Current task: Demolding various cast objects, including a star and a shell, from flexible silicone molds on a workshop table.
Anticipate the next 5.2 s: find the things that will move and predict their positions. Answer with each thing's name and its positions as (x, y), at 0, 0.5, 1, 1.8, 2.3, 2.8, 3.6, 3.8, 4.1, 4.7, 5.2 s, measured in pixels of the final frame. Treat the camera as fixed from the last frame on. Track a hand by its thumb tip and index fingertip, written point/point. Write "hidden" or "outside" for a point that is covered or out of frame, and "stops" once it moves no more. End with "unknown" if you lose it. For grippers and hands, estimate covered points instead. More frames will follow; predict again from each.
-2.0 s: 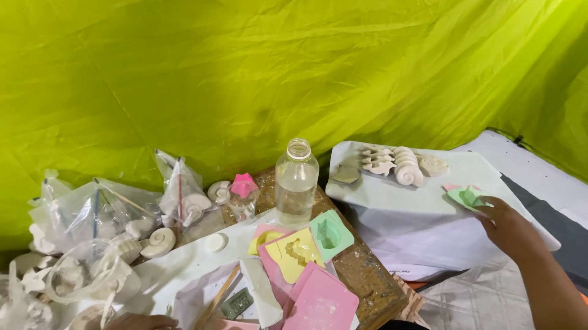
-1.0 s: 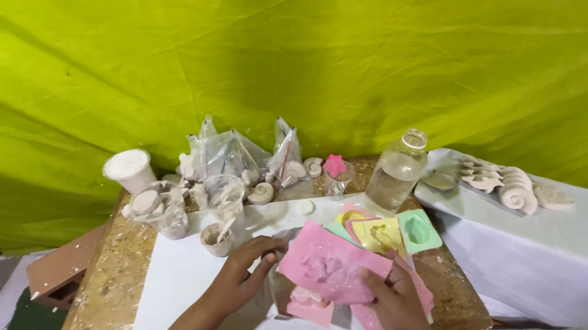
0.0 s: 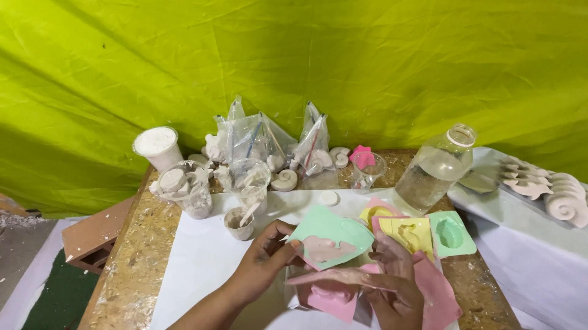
green silicone mold with plaster cast: (331, 238) (319, 228) (317, 230) (322, 236) (320, 235) (320, 236) (319, 235) (319, 233) (319, 234) (313, 229) (315, 231)
large pink silicone mold: (342, 278) (386, 265) (528, 269) (414, 297) (423, 300) (461, 315) (445, 302) stops
flat pink silicone mold: (435, 295) (435, 295) (435, 295) (435, 295) (435, 295) outside outside outside stops
small pale pink silicone mold: (333, 297) (333, 297) (333, 297) (333, 297) (333, 297) (333, 297) (333, 297) (333, 297) (333, 297) (354, 284) (513, 239)
left hand: (298, 243)/(296, 245) (285, 231)/(286, 235) (283, 233)/(283, 232) (290, 238)/(289, 240) (287, 237)/(287, 239) (288, 237)/(286, 238) (287, 236)/(286, 238) (287, 236)/(286, 239) (288, 236)/(288, 239) (278, 234)/(278, 234) (279, 235)/(279, 236)
right hand: (362, 285)/(364, 280) (420, 292)/(426, 284) (543, 288)/(529, 291) (447, 286)/(478, 271) (452, 293)/(459, 271) (513, 315)/(506, 312) (471, 307)/(464, 296) (427, 316)/(434, 291) outside/(344, 320) (396, 299)/(396, 294) (548, 265)/(548, 270)

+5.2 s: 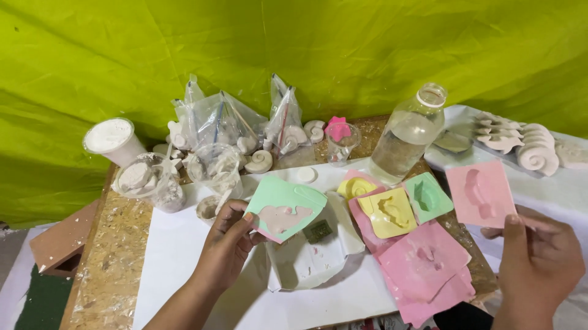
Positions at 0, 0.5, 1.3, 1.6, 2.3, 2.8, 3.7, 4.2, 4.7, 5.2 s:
green silicone mold with plaster cast: (286, 209) (286, 210) (294, 212) (299, 210) (298, 219) (297, 229) (297, 227) (293, 228) (286, 233) (285, 237)
small pale pink silicone mold: (481, 193) (420, 168) stops
left hand: (249, 217)/(249, 217) (251, 219)/(250, 218) (259, 218)/(259, 222) (262, 220)/(262, 224) (279, 246)/(260, 243) (266, 225)/(264, 235) (268, 223)/(260, 235) (276, 235)/(270, 232) (278, 235)/(279, 218) (282, 238)/(277, 225)
right hand: (513, 215)/(512, 220) (426, 175)/(423, 173) (505, 206)/(503, 193) (365, 236)/(368, 213) (307, 245)/(311, 235) (306, 255)/(309, 241) (307, 251)/(316, 248) (316, 237)/(320, 243) (307, 242)/(310, 214) (309, 239)/(312, 218)

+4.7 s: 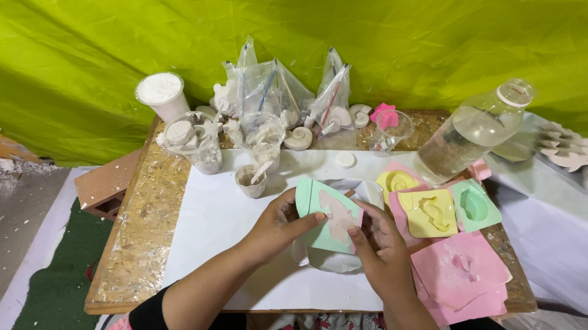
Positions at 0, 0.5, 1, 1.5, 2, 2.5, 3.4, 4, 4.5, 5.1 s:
green silicone mold with plaster cast: (329, 215) (327, 219) (332, 217) (333, 220) (337, 224) (339, 223) (337, 222) (330, 211) (328, 205) (338, 225)
left hand: (322, 215)/(323, 198) (326, 219)/(320, 206) (322, 215)/(324, 200) (314, 208)/(322, 204) (319, 210)/(326, 208) (320, 211)/(310, 213) (321, 212)/(315, 209) (314, 202)/(303, 202) (307, 199)/(299, 197) (319, 213)/(318, 209)
right hand: (351, 228)/(355, 200) (352, 225)/(356, 204) (358, 223)/(359, 217) (365, 225)/(363, 224) (372, 226)/(370, 223) (373, 223)/(370, 220) (346, 237)/(360, 211) (348, 236)/(367, 229) (365, 227)/(365, 215) (368, 227)/(363, 227)

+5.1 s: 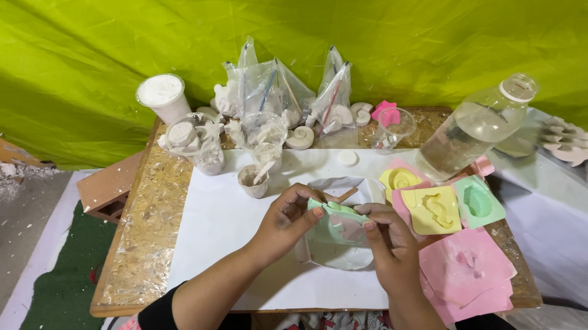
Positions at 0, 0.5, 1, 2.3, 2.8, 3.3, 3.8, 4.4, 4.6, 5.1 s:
green silicone mold with plaster cast: (340, 222) (343, 226) (341, 226) (351, 208) (343, 201) (336, 209) (339, 212) stops
left hand: (321, 210)/(320, 206) (320, 206)/(320, 207) (318, 200)/(319, 204) (315, 197)/(317, 180) (340, 233)/(340, 187) (339, 225)/(341, 207) (342, 228)/(345, 210) (340, 228)/(339, 199) (340, 229)/(333, 203) (339, 231)/(327, 210)
right hand: (370, 223)/(365, 223) (378, 224)/(368, 226) (372, 223)/(364, 223) (382, 221)/(378, 221) (359, 232)/(362, 228) (358, 232)/(358, 229) (366, 231)/(361, 223) (371, 224)/(364, 225) (370, 224)/(362, 223) (344, 237)/(347, 221)

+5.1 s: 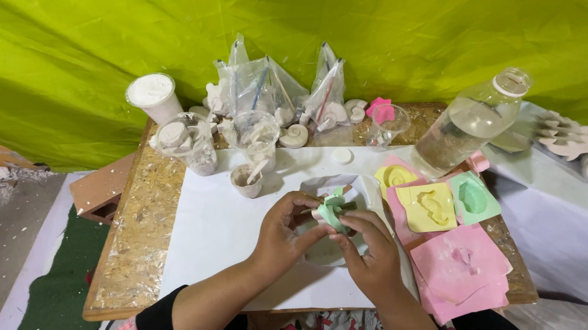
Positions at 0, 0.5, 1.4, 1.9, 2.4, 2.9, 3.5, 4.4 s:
green silicone mold with plaster cast: (332, 210) (338, 208) (342, 212) (344, 210) (348, 211) (350, 213) (353, 210) (348, 211)
left hand: (331, 230)/(318, 209) (333, 235)/(328, 214) (342, 241)/(337, 226) (341, 240)/(336, 229) (341, 240)/(337, 229) (341, 243)/(339, 230) (334, 240)/(331, 195) (321, 217)/(311, 183)
right hand: (337, 235)/(340, 220) (340, 238)/(347, 228) (355, 236)/(358, 238) (356, 233)/(361, 232) (362, 232)/(367, 230) (369, 222)/(368, 226) (381, 217)/(377, 216) (380, 216)/(379, 219)

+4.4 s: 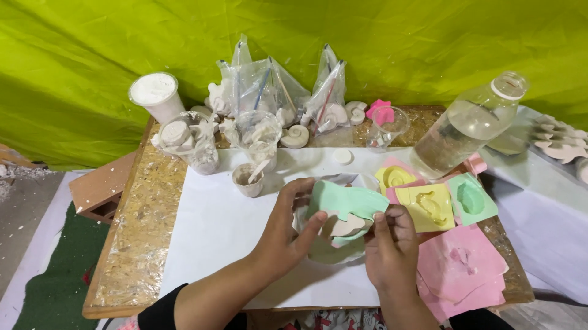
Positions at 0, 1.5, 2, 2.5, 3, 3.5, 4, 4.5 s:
green silicone mold with plaster cast: (348, 210) (337, 207) (324, 200) (327, 202) (336, 206) (323, 194) (326, 197) (334, 201)
left hand: (322, 215)/(313, 182) (331, 229)/(330, 215) (313, 206)/(308, 198) (316, 207)/(312, 199) (318, 209)/(315, 203) (299, 189)/(301, 187) (299, 190)/(304, 184) (308, 199)/(319, 186)
right hand: (380, 215)/(378, 218) (338, 253)/(357, 222) (330, 233)/(337, 226) (349, 230)/(350, 227) (365, 228)/(366, 222) (336, 230)/(340, 224) (352, 232)/(354, 230) (364, 232)/(366, 226)

